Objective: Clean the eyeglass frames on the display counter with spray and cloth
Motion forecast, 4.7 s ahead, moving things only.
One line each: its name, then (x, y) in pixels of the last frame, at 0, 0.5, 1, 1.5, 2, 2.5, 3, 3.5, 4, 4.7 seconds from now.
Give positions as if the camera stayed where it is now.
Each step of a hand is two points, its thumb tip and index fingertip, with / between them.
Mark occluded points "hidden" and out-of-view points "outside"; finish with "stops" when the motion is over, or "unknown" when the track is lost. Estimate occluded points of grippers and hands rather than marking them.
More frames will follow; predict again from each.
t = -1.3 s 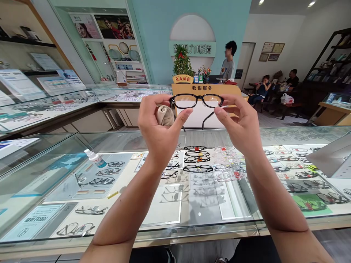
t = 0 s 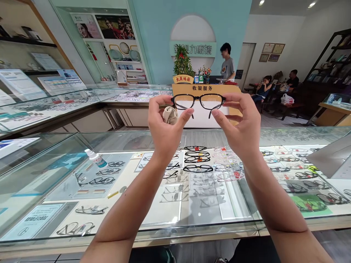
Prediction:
left hand: (197, 112)/(172, 100) (196, 111)/(170, 99) (194, 110)/(168, 99) (193, 110)/(167, 97) (192, 110)/(164, 98) (193, 111)/(166, 98) (192, 112)/(167, 97) (194, 112)/(174, 96) (192, 111)/(168, 95) (195, 111)/(173, 95)
right hand: (212, 111)/(220, 98) (212, 111)/(219, 96) (212, 111)/(218, 96) (213, 112)/(218, 96) (214, 111)/(218, 98) (222, 103)/(219, 99) stops

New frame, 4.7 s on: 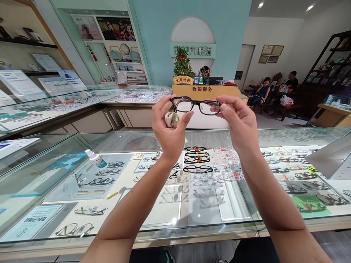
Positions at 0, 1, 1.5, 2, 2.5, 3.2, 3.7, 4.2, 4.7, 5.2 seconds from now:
black thick-rimmed eyeglasses: (196, 105) (194, 104) (203, 118) (204, 120) (202, 113) (200, 114) (203, 119) (211, 159) (205, 177) (204, 177)
beige cleaning cloth: (172, 120) (173, 118) (184, 121) (183, 121) (187, 123) (181, 121) (183, 122) (197, 155) (197, 176) (197, 175)
left hand: (195, 112)/(173, 97) (191, 107)/(182, 102) (204, 120)/(199, 114) (204, 123)/(198, 118) (210, 119)/(204, 123) (200, 117)/(197, 121) (202, 121)/(199, 124) (203, 161)/(202, 163) (194, 176)/(194, 182) (192, 176)/(191, 183)
right hand: (221, 105)/(214, 99) (216, 108)/(212, 106) (207, 117)/(209, 119) (206, 121)/(208, 127) (204, 115)/(206, 117) (200, 118)/(207, 118) (200, 122)/(210, 122) (233, 125)/(251, 139) (225, 135)/(241, 145) (222, 137)/(238, 147)

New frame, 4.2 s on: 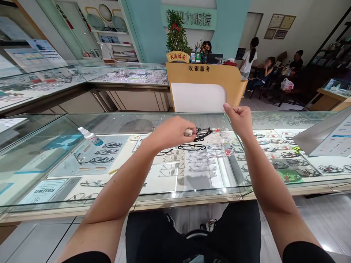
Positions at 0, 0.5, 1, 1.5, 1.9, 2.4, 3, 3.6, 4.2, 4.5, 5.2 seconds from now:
black thick-rimmed eyeglasses: (201, 134) (196, 154) (195, 154) (190, 155) stops
black round eyeglasses with yellow tag: (192, 147) (192, 147) (192, 147) (196, 146) (195, 144) (193, 127) (186, 81) (184, 84) (187, 88) stops
beige cleaning cloth: (188, 132) (190, 152) (191, 151) (191, 146) (190, 143) (180, 127) (154, 75) (154, 78) (162, 83) stops
left hand: (193, 138)/(193, 140) (186, 153)/(187, 159) (185, 153)/(183, 159) (192, 145)/(190, 146) (190, 145)/(189, 147) (196, 126)/(190, 129) (195, 88)/(183, 97) (189, 93)/(184, 98) (192, 95)/(188, 101) (193, 95)/(188, 99) (195, 91)/(189, 97)
right hand: (223, 102)/(240, 118) (217, 114)/(231, 125) (214, 117)/(229, 127) (214, 119)/(228, 127) (217, 117)/(230, 126) (212, 113)/(227, 125) (189, 94)/(200, 102) (195, 94)/(205, 101) (209, 78)/(219, 68) (193, 89)/(208, 73) (206, 94)/(212, 66)

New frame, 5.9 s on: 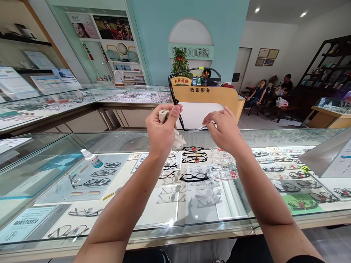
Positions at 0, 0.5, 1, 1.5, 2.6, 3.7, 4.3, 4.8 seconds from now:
black round eyeglasses with yellow tag: (178, 104) (194, 111) (194, 116) (194, 121) (202, 114) (195, 147) (189, 153) (199, 143)
beige cleaning cloth: (165, 117) (176, 120) (166, 138) (115, 187) (104, 189) stops
small white spray bottle: (92, 159) (92, 159) (92, 159) (92, 159) hidden (174, 151) (178, 153) (159, 143)
left hand: (181, 105)/(178, 111) (198, 115)/(191, 118) (195, 117)/(192, 123) (133, 160)/(132, 158) unknown
right hand: (210, 122)/(203, 127) (196, 123)/(195, 116) (187, 128)/(186, 124) (190, 132)/(188, 128) (199, 125)/(195, 125) (194, 154)/(189, 153) (190, 159)/(183, 158) (198, 147)/(191, 146)

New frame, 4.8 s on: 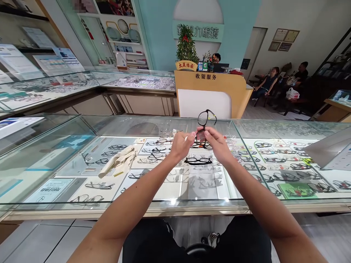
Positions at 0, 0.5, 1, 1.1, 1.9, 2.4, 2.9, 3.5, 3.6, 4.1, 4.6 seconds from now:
black round eyeglasses with yellow tag: (204, 127) (205, 126) (205, 128) (204, 128) (205, 128) (204, 128) (204, 120) (206, 105) (205, 105) (199, 106) (200, 104)
beige cleaning cloth: (119, 161) (119, 161) (119, 161) (119, 161) (117, 163) (102, 164) (151, 139) (196, 106) (196, 105) (187, 98) (195, 86)
small white spray bottle: (164, 126) (149, 118) (142, 129) stops
right hand: (204, 131)/(196, 130) (206, 129)/(199, 129) (205, 130)/(198, 131) (205, 131)/(198, 131) (206, 132)/(198, 130) (205, 131)/(198, 129) (205, 122)/(197, 122) (204, 106)/(199, 111) (203, 107)/(197, 113) (196, 105)/(192, 114) (199, 104)/(191, 115)

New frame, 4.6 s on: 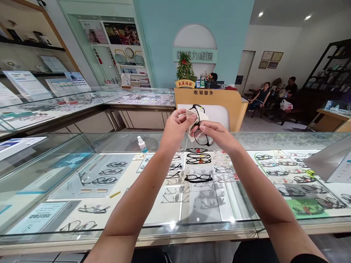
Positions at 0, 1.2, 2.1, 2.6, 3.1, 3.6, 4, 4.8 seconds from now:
left hand: (199, 114)/(188, 115) (202, 114)/(196, 128) (204, 113)/(193, 125) (205, 127)/(197, 124) (199, 112)/(192, 125) (207, 124)/(197, 124) (197, 110)/(194, 125) (190, 106)/(193, 119)
right hand: (198, 125)/(192, 134) (201, 132)/(197, 141) (202, 130)/(197, 141) (204, 127)/(199, 137) (202, 129)/(196, 140) (204, 127)/(199, 137) (202, 127)/(197, 138) (207, 121)/(198, 131)

